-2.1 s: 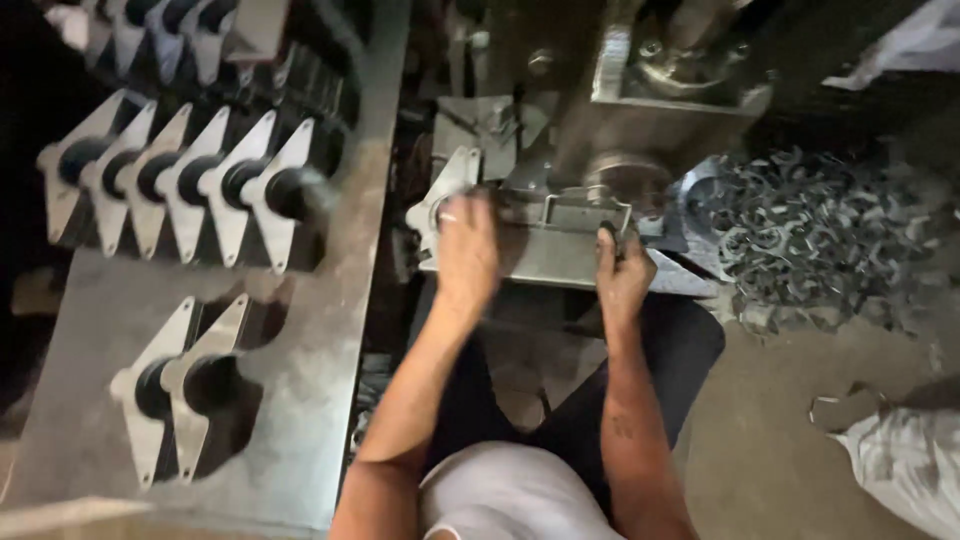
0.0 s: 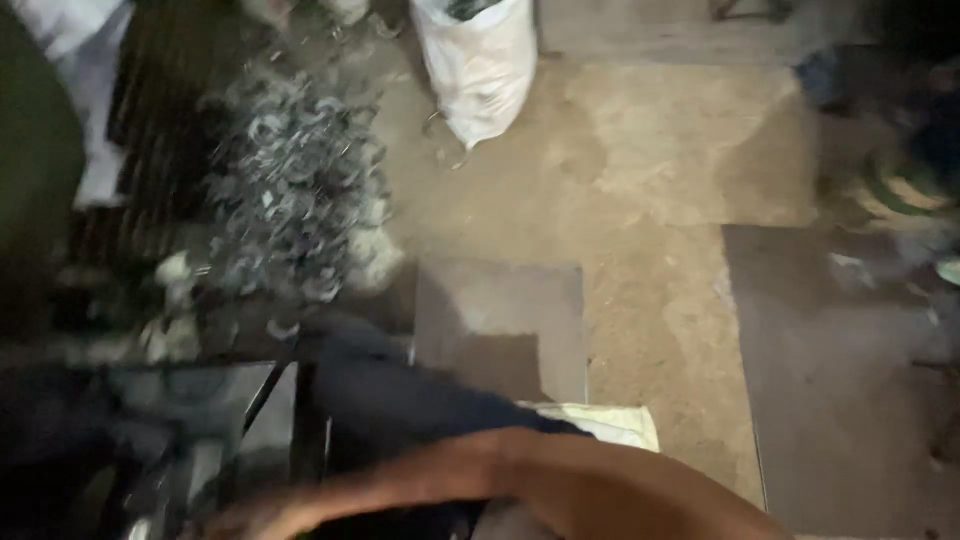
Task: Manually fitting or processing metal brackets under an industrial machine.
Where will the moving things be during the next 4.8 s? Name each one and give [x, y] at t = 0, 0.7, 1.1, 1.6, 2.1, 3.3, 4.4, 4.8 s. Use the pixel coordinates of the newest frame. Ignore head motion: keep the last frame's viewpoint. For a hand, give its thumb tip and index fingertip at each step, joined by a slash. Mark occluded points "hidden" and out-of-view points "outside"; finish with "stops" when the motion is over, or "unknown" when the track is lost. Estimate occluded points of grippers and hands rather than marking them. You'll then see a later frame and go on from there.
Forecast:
steel bracket with curved cutout: hidden [192, 361] [189, 367] [180, 411] [169, 425] [167, 448] hidden hidden
steel bracket with curved cutout: hidden outside outside outside outside outside [221, 444] [217, 442]

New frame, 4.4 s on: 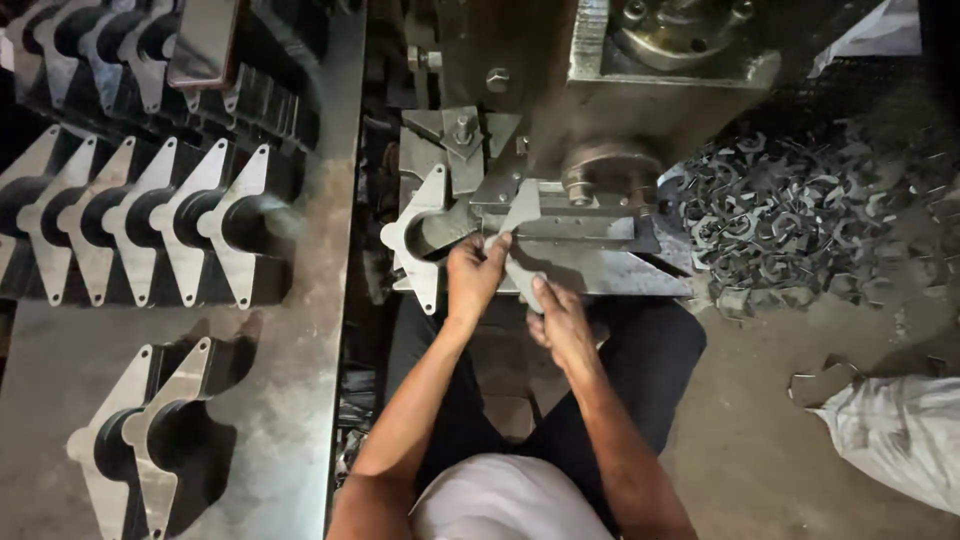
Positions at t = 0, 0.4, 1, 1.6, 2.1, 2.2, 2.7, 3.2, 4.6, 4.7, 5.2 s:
steel bracket with curved cutout: [510, 237] [513, 233] [537, 222] [521, 219] [553, 218] [551, 221] [568, 218] [545, 225] [544, 218] [545, 220] [541, 232]
left hand: [509, 236]/[499, 260] [503, 264]/[502, 278] [517, 264]/[509, 230] [520, 252]/[527, 244] [529, 277]/[531, 269] [532, 281]/[533, 271] [547, 244]/[544, 221] [507, 251]/[497, 247] [503, 248]/[498, 242] [503, 248]/[499, 244] [483, 253]/[472, 229]
right hand: [538, 276]/[522, 294] [537, 256]/[529, 277] [608, 237]/[565, 254] [545, 273]/[532, 272] [549, 260]/[546, 243] [553, 254]/[567, 227] [576, 259]/[596, 241] [586, 255]/[585, 234] [580, 256]/[588, 239] [581, 255]/[589, 239] [572, 254]/[587, 242]

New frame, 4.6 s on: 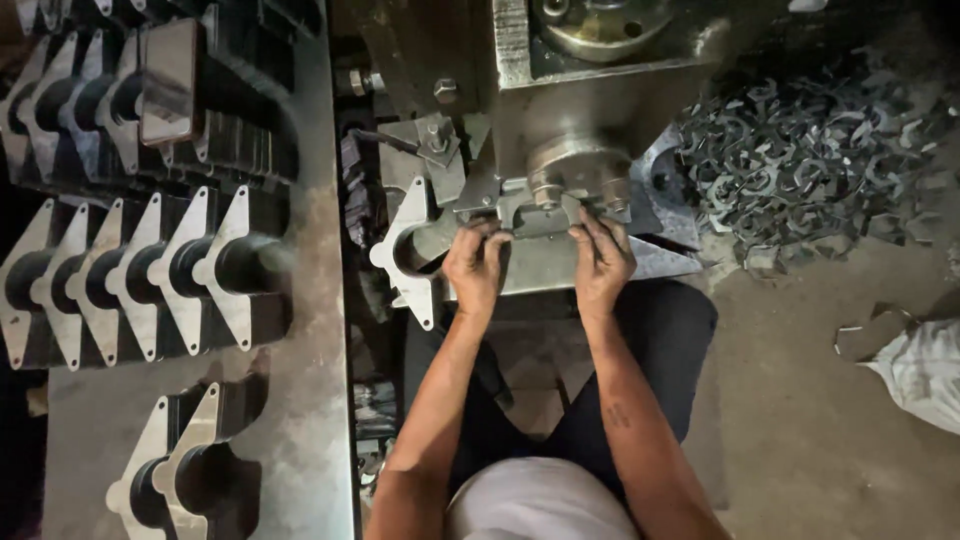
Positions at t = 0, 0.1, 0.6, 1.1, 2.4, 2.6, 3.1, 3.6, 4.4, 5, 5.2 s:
steel bracket with curved cutout: [537, 195] [538, 196] [536, 210] [715, 203] hidden hidden hidden hidden hidden hidden hidden
steel bracket with curved cutout: [387, 253] [387, 253] [387, 253] [390, 247] [522, 245] [522, 255] [557, 238] [547, 265] [526, 182] [562, 170] [554, 168]
left hand: [500, 231]/[493, 227] [500, 231]/[494, 228] [480, 239]/[465, 217] [378, 239]/[374, 246] [500, 281]/[495, 247] [508, 257]/[510, 221] [555, 247]/[553, 233] [548, 256]/[539, 241] [486, 249]/[479, 250] [513, 240]/[509, 238] [510, 240]/[505, 239]
right hand: [578, 227]/[583, 209] [579, 227]/[584, 209] [569, 227]/[582, 212] [656, 217]/[642, 219] [580, 226]/[531, 257] [558, 248]/[539, 249] [548, 222]/[545, 219] [509, 220]/[502, 215] [510, 227]/[499, 225] [534, 228]/[524, 212] [526, 226]/[517, 209]

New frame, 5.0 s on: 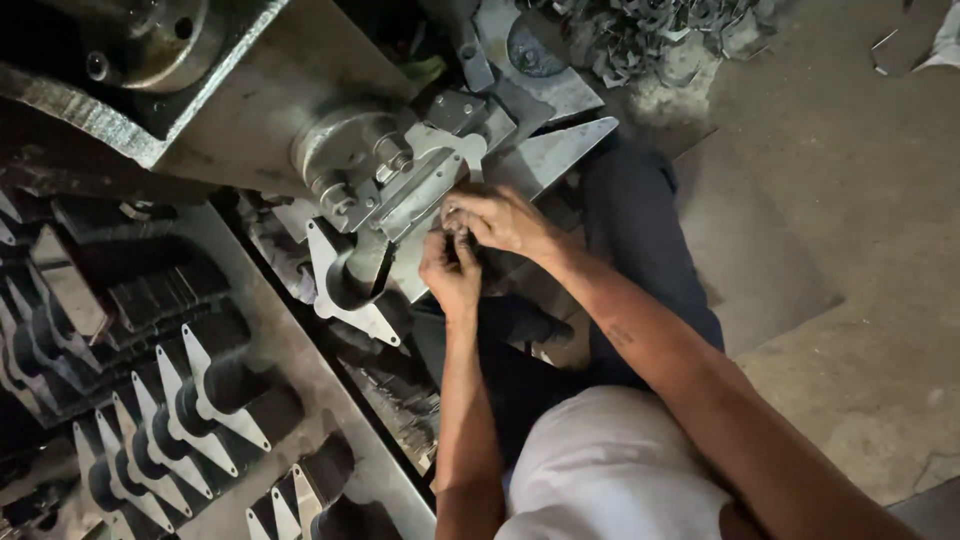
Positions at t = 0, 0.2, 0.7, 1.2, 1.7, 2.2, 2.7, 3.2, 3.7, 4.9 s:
steel bracket with curved cutout: [447, 152] [441, 154] [441, 161] [408, 184] [419, 185] [437, 171] hidden hidden hidden hidden
steel bracket with curved cutout: [329, 300] [329, 300] [329, 300] [329, 300] [329, 300] [328, 278] [417, 286] [396, 238] [386, 243] [448, 173]
left hand: [459, 232]/[455, 232] [457, 233]/[452, 234] [452, 211]/[441, 185] [414, 229]/[387, 228] [419, 232]/[398, 241] [336, 286]/[313, 279] [402, 272]/[399, 272] [413, 252]/[420, 261] [430, 262]/[416, 259] [456, 247]/[457, 235]
right hand: [466, 212]/[447, 204] [460, 214]/[441, 205] [465, 195]/[469, 153] [472, 201]/[456, 181] [476, 184]/[458, 170] [472, 177]/[485, 169] [497, 209]/[490, 229] [445, 228]/[455, 251] [436, 223]/[441, 245] [471, 230]/[456, 228]

